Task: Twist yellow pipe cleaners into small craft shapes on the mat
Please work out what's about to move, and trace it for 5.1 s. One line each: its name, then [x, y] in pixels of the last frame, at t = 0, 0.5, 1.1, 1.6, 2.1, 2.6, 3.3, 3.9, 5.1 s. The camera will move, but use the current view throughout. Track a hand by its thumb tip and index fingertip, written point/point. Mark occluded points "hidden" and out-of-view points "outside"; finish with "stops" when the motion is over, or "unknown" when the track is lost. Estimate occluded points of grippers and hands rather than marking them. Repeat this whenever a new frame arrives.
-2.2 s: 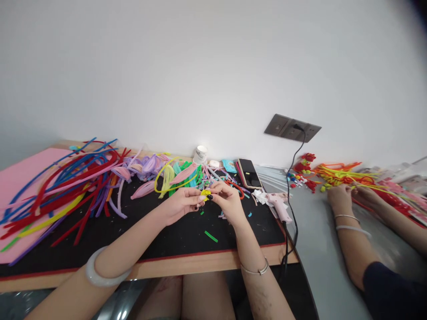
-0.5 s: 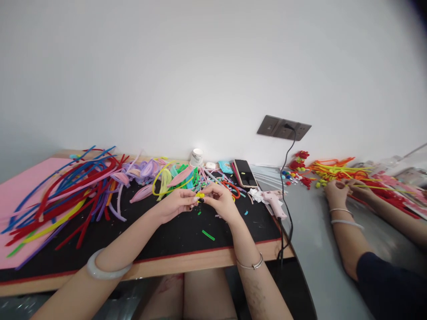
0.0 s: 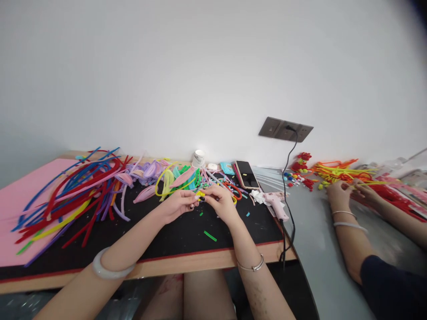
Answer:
small yellow pipe cleaner coil: [201, 195] [201, 195] [202, 196] [203, 195] [205, 194] [211, 188] [217, 182] [201, 194] [200, 193]
left hand: [200, 200]/[197, 201] [200, 199]/[197, 202] [201, 199]/[196, 205] [201, 198]/[198, 203] [201, 197]/[200, 203] [194, 187]/[195, 192] [195, 187]/[197, 192] [204, 201]/[205, 191] [204, 200]/[205, 194]
right hand: [203, 197]/[200, 194] [203, 198]/[199, 192] [202, 200]/[199, 194] [203, 198]/[201, 195] [205, 196]/[203, 194] [216, 188]/[212, 186] [221, 182]/[218, 184] [202, 196]/[200, 194] [201, 196]/[199, 194]

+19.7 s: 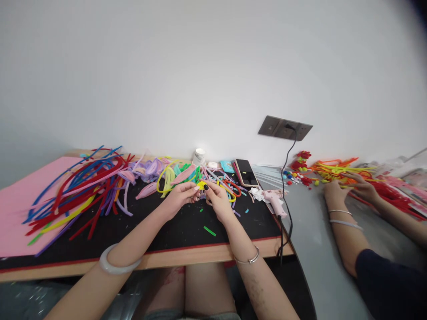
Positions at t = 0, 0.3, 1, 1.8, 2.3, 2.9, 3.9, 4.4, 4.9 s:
small yellow pipe cleaner coil: [202, 186] [201, 185] [202, 186] [197, 211] stops
long yellow pipe cleaner: [170, 182] [170, 182] [170, 182] [170, 182] [170, 182] [169, 168] [173, 173] [215, 178] [212, 190]
left hand: [199, 188]/[199, 192] [199, 187]/[198, 191] [199, 188]/[198, 191] [198, 195]/[188, 207] [194, 187]/[187, 200] [182, 178]/[181, 179] [172, 162]/[172, 166] [202, 187]/[199, 196] [207, 197]/[201, 207]
right hand: [206, 187]/[199, 182] [207, 186]/[202, 181] [213, 184]/[211, 181] [224, 179]/[220, 183] [217, 185]/[216, 186] [216, 184]/[216, 186] [209, 185]/[204, 190] [211, 184]/[209, 189] [212, 183]/[212, 189]

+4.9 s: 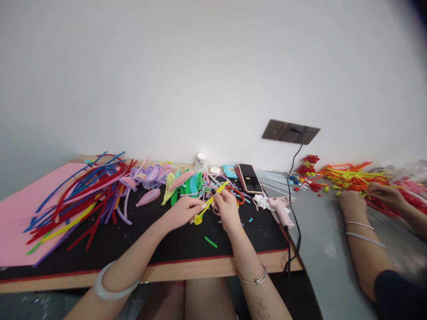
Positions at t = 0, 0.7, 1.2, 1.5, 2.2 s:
left hand: [207, 206]/[201, 217] [207, 213]/[199, 226] [208, 213]/[205, 223] [198, 197]/[201, 193] [197, 199]/[202, 194]
right hand: [213, 191]/[213, 197] [223, 189]/[220, 194] [226, 188]/[225, 194] [232, 187]/[231, 195] [230, 189]/[233, 195]

